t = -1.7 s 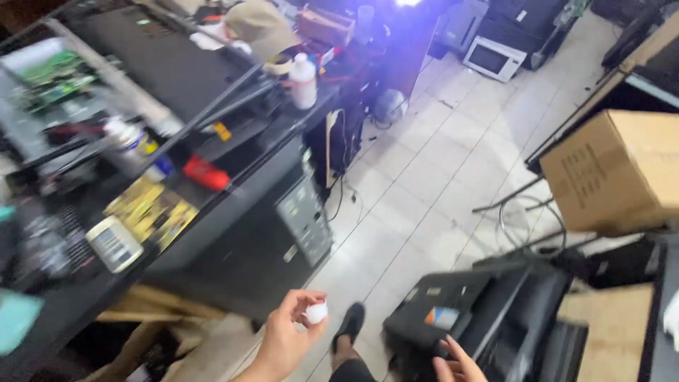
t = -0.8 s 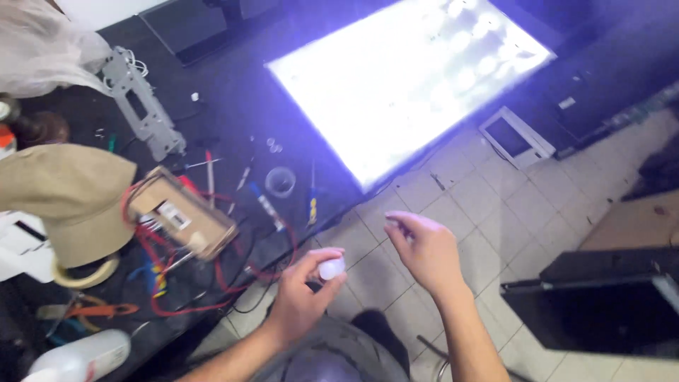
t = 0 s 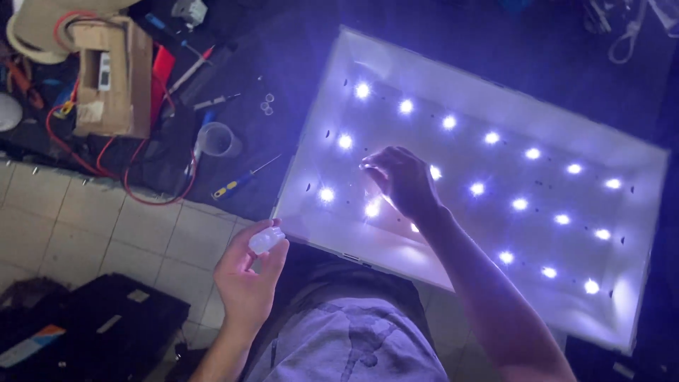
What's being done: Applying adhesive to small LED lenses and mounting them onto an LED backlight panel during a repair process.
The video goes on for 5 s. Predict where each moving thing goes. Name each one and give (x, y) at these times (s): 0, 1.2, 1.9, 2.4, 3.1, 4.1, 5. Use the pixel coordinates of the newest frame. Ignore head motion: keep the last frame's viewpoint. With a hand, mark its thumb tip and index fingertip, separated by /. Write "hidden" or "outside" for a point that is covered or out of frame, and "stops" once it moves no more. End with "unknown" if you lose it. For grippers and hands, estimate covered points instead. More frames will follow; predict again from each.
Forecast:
small white glue bottle: (266, 240) (326, 220) (327, 215) (321, 194) (309, 197) stops
small clear round LED lens: (366, 166) (366, 206) (396, 219) (376, 228) stops
left hand: (284, 243)/(274, 226) (325, 229)/(336, 213) (331, 219)/(328, 197) (329, 197)/(334, 185) (329, 201)/(315, 171) (324, 201)/(313, 170) (322, 205)/(311, 171)
right hand: (367, 167)/(366, 163) (359, 225)/(365, 215) (395, 231)/(404, 215) (379, 232)/(387, 218) (371, 240)/(381, 219) stops

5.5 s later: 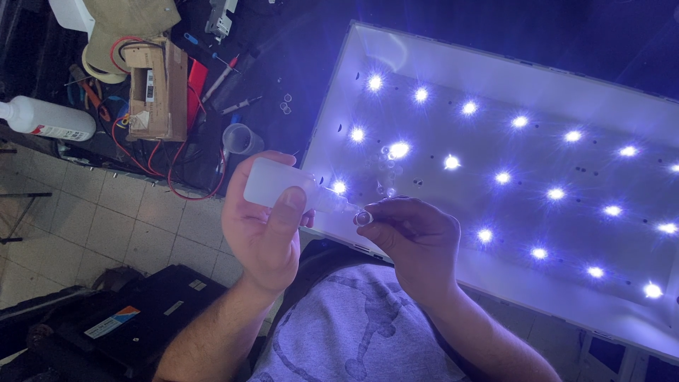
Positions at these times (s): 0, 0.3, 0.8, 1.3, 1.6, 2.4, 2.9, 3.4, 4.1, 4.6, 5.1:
small white glue bottle: (283, 187) (283, 187) (281, 185) (275, 191) (275, 195) (265, 194) (278, 207) (278, 218) (268, 218) (257, 186) (255, 174)
small clear round LED lens: (363, 219) (364, 218) (363, 217) (364, 214) (364, 215) (362, 219) (357, 227) (357, 234) (356, 231) (367, 219) (350, 197)
left hand: (298, 190)/(291, 159) (297, 189)/(291, 158) (292, 187)/(287, 157) (283, 194)/(283, 164) (286, 198)/(283, 167) (266, 200)/(271, 168) (288, 211)/(287, 179) (292, 222)/(284, 186) (278, 226)/(271, 187) (238, 191)/(261, 172) (249, 183)/(254, 168)
right hand: (362, 227)/(371, 208) (363, 226)/(372, 207) (363, 224)/(370, 205) (363, 225)/(372, 204) (363, 225)/(372, 205) (360, 229)/(371, 209) (360, 239)/(369, 219) (361, 243)/(370, 225) (360, 241)/(369, 223) (362, 230)/(379, 212) (351, 203)/(352, 188)

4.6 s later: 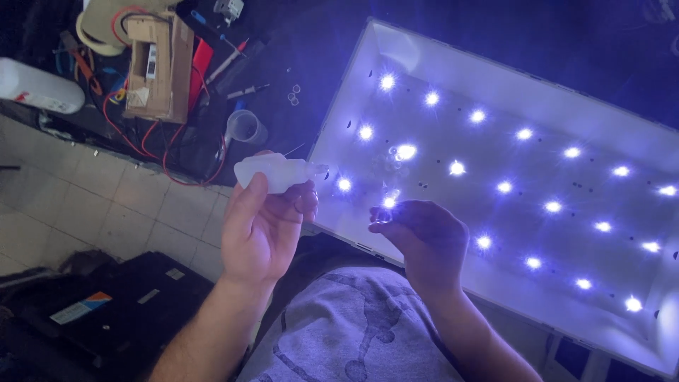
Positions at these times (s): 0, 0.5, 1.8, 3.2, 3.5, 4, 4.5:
small white glue bottle: (275, 173) (263, 161) (288, 166) stops
small clear round LED lens: (380, 216) (357, 194) (343, 182) stops
left hand: (255, 177)/(280, 159) (256, 171)/(262, 155) (302, 169)/(289, 157) stops
right hand: (375, 227)/(392, 211) (357, 200)/(360, 185) (343, 190)/(347, 181) stops

